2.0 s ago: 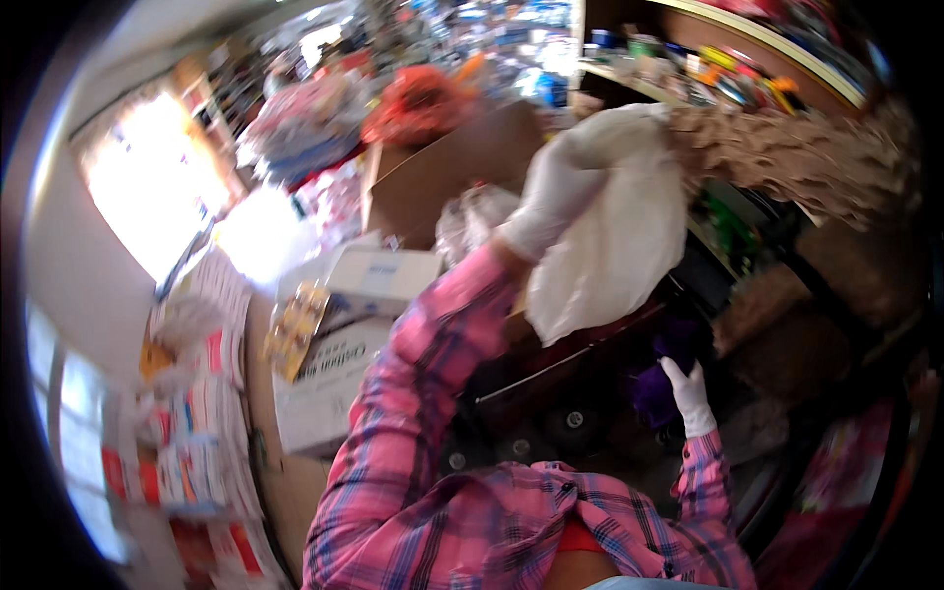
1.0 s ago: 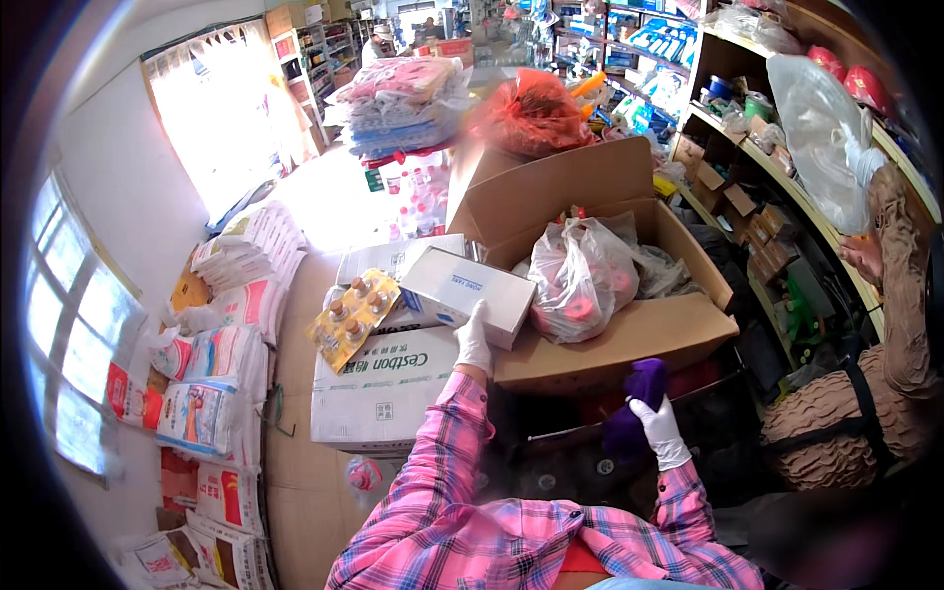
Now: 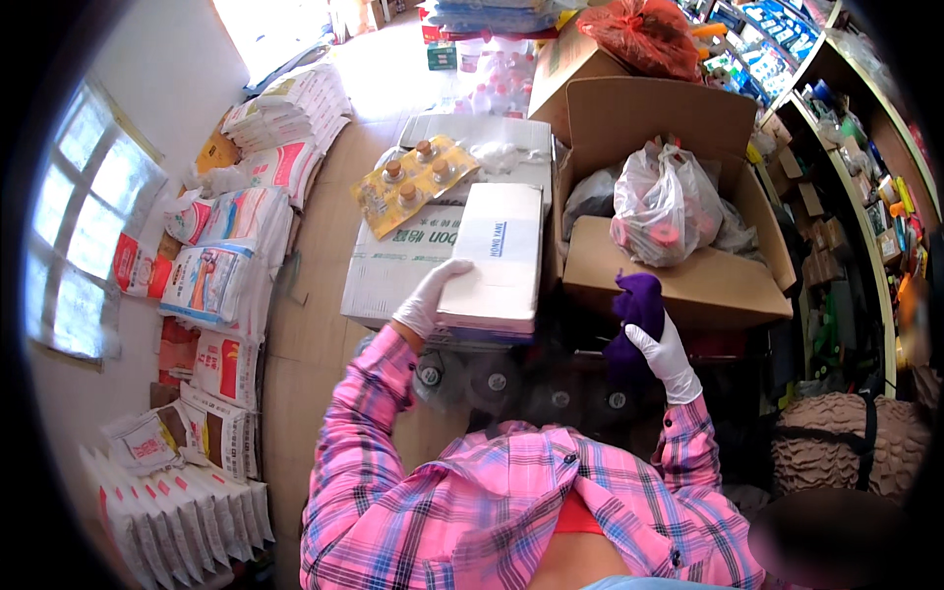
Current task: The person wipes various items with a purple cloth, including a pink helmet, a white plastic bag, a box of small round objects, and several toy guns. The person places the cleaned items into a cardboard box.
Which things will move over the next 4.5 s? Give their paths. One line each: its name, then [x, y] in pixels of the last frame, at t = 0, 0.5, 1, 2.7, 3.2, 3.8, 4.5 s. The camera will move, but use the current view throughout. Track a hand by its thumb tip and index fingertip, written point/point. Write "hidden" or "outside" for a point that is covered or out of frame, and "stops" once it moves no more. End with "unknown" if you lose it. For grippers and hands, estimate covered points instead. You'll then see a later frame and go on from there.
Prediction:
purple cloth: [636, 324] [498, 227] [418, 284] [447, 294] [528, 232] [483, 316] [496, 254]
small white and blue box: [494, 254] [433, 274] [465, 251] [469, 258] [469, 272] [478, 270] [469, 340]
left hand: [470, 262]/[485, 265] [383, 275]/[371, 260] [413, 330]/[391, 309] [399, 311]/[396, 300] [434, 307]/[448, 307] [445, 323]/[476, 330] [416, 384]/[424, 355]
right hand: [629, 328]/[632, 298] [487, 229]/[505, 207] [417, 320]/[401, 301] [407, 305]/[405, 281] [539, 183]/[546, 177] [471, 316]/[492, 296] [491, 234]/[483, 230]

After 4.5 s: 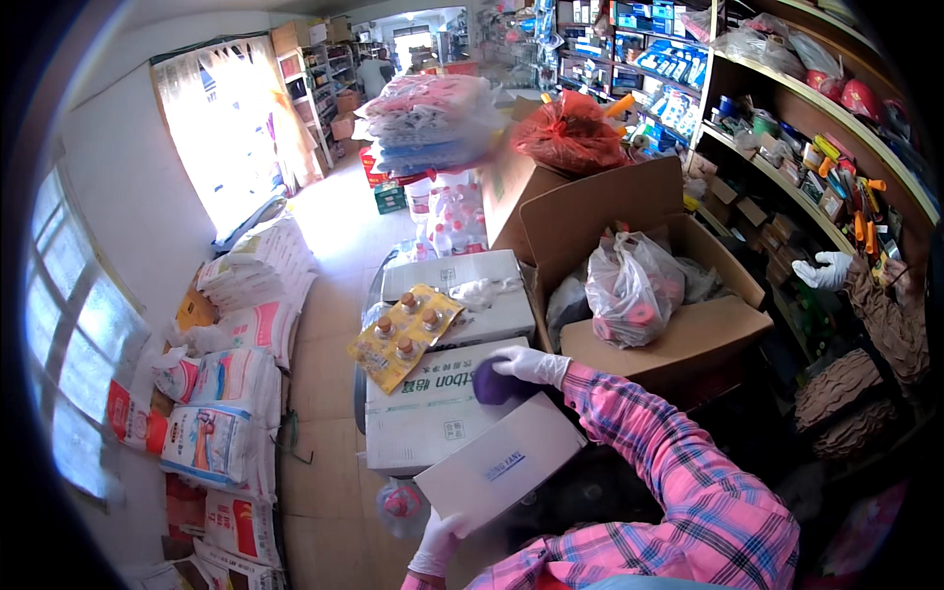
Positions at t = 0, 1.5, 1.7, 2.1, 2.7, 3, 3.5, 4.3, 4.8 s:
purple cloth: [497, 382] [749, 448] [744, 438] [740, 419] [722, 360] [730, 388] [765, 443] [645, 396] [499, 426]
small white and blue box: [499, 463] [800, 283] [819, 250] [846, 213] [846, 213] [846, 213] hidden hidden hidden
white plastic bag of red round brushes: [633, 289] [633, 289] [633, 289] [633, 289] [633, 289] [638, 290] [640, 287] [529, 356] [478, 390]
left hand: [459, 516]/[457, 489] [746, 301]/[747, 297] [771, 250]/[774, 250] [775, 220]/[774, 213] [673, 348]/[682, 333] [634, 260]/[614, 247] [643, 223]/[640, 229] [527, 278]/[529, 273] [440, 332]/[453, 331]
right hand: [488, 366]/[479, 364] [763, 428]/[755, 417] [759, 417]/[750, 408] [769, 393]/[752, 388] [749, 346]/[730, 338] [762, 372]/[743, 364] [792, 428]/[781, 421] [666, 367]/[642, 364] [502, 461]/[496, 444]

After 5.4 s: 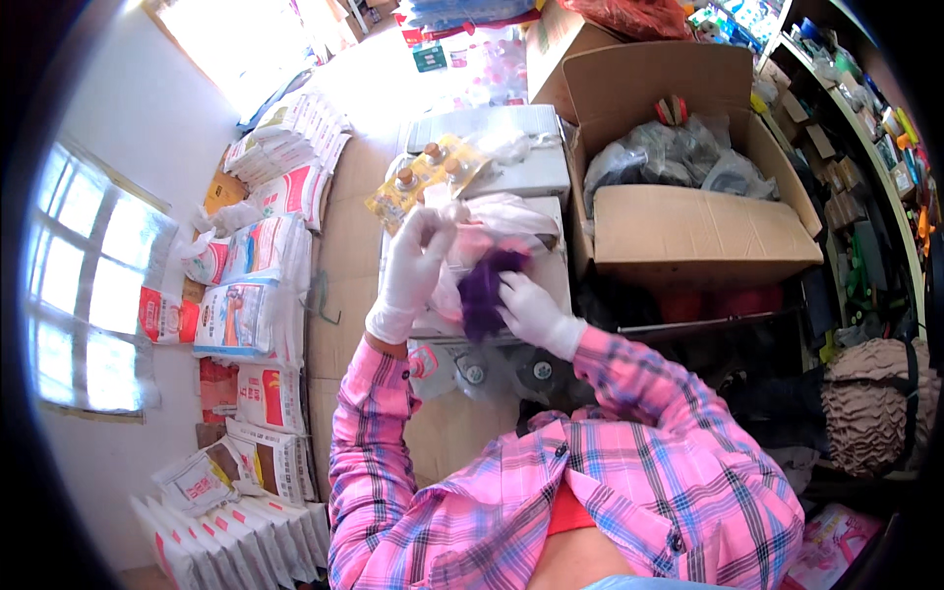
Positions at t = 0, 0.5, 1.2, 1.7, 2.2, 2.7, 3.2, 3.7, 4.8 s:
purple cloth: [488, 289] [520, 280] [591, 291] [484, 286] [538, 322] [555, 347] [487, 323] [532, 335] [531, 281]
white plastic bag of red round brushes: [487, 243] [462, 256] [443, 269] [414, 300] [446, 290] [472, 282] [491, 256] [478, 284] [463, 274]
left hand: [455, 230]/[454, 226] [448, 251]/[442, 237] [378, 260]/[402, 244] [458, 239]/[468, 244] [393, 233]/[399, 236] [402, 244]/[413, 237] [473, 267]/[478, 273] [398, 255]/[406, 259] [468, 291]/[458, 262]
right hand: [497, 301]/[491, 270] [522, 263]/[515, 247] [612, 261]/[551, 222] [493, 274]/[427, 197] [549, 302]/[497, 244] [566, 345]/[530, 322] [496, 307]/[467, 252] [560, 336]/[537, 305] [528, 271]/[522, 227]

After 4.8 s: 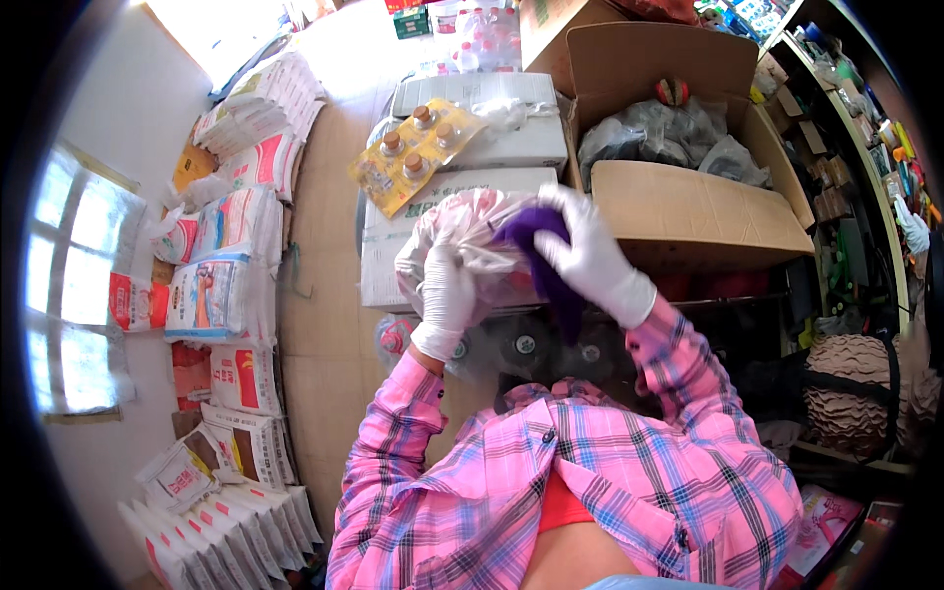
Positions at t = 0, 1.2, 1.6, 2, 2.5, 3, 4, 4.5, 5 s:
purple cloth: [540, 254] [440, 226] [492, 196] [592, 158] [662, 252] [621, 296] [829, 361] [825, 313] [827, 301]
white plastic bag of red round brushes: [472, 243] [471, 270] [478, 253] [501, 244] [518, 244] [590, 251] [849, 280] [843, 260] [812, 245]
left hand: [466, 262]/[457, 230] [498, 285]/[495, 254] [484, 279]/[488, 242] [475, 259]/[480, 244] [497, 217]/[494, 215] [607, 192]/[609, 203] [854, 206]/[862, 220] [867, 248]/[867, 254] [846, 234]/[853, 236]
right hand: [537, 243]/[533, 196] [471, 234]/[452, 235] [500, 204]/[488, 183] [607, 146]/[593, 137] [696, 249]/[679, 222] [626, 300]/[620, 278] [829, 354]/[836, 338] [844, 302]/[842, 279] [831, 288]/[832, 268]

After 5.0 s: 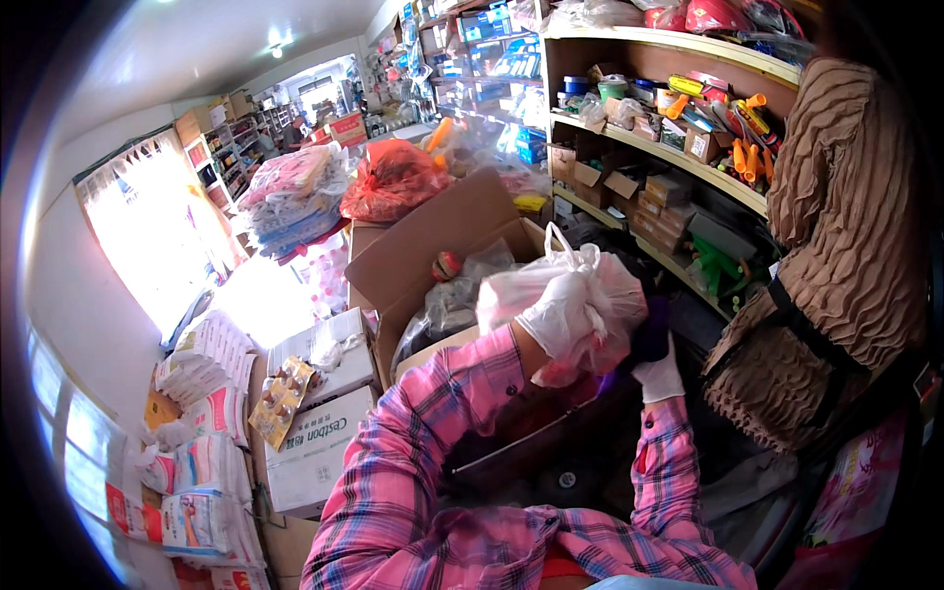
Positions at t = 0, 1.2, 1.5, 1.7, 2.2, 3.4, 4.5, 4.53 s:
purple cloth: [646, 332] hidden hidden hidden [620, 333] [634, 206] [416, 437] [417, 437]
white plastic bag of red round brushes: [572, 310] [673, 333] [660, 324] [675, 308] [655, 279] [661, 154] [698, 48] [698, 48]
left hand: [589, 271]/[599, 263] [652, 302]/[637, 285] [607, 298]/[600, 273] [545, 325]/[541, 304] [495, 401]/[492, 389] [420, 446]/[414, 435] [465, 454]/[465, 435] [465, 456]/[465, 440]
right hand: [638, 320]/[632, 300] [651, 336]/[637, 318] [667, 331]/[654, 313] [681, 323]/[668, 306] [687, 292]/[673, 277] [699, 182]/[681, 162] [420, 427]/[413, 415] [417, 425]/[410, 416]

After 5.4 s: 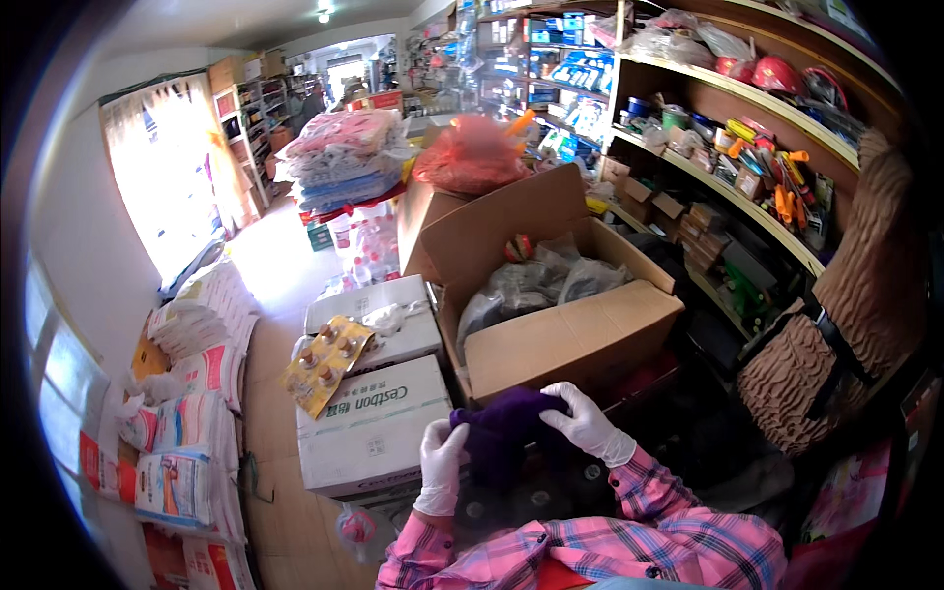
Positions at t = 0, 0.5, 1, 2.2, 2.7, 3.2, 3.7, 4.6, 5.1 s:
purple cloth: [504, 428] [533, 397] [630, 303] [466, 350] [615, 324] [532, 321] [532, 354] [731, 345] [722, 312]
large open cardboard box: [543, 295] [543, 295] [543, 295] [543, 295] [549, 296] [544, 302] [551, 299] [569, 320] [566, 328]
left hand: [463, 426]/[459, 423] [516, 392]/[525, 385] [500, 401]/[483, 378] [485, 399]/[473, 389] [472, 375]/[464, 360] [442, 356]/[449, 355] [448, 346]/[452, 346] [462, 436]/[469, 428] [502, 452]/[508, 426]
right hand: [542, 413]/[544, 399] [524, 417]/[522, 406] [662, 270]/[643, 269] [466, 358]/[464, 352] [629, 307]/[626, 308] [507, 345]/[511, 342] [578, 362]/[566, 350] [758, 318]/[745, 315] [746, 289]/[739, 278]

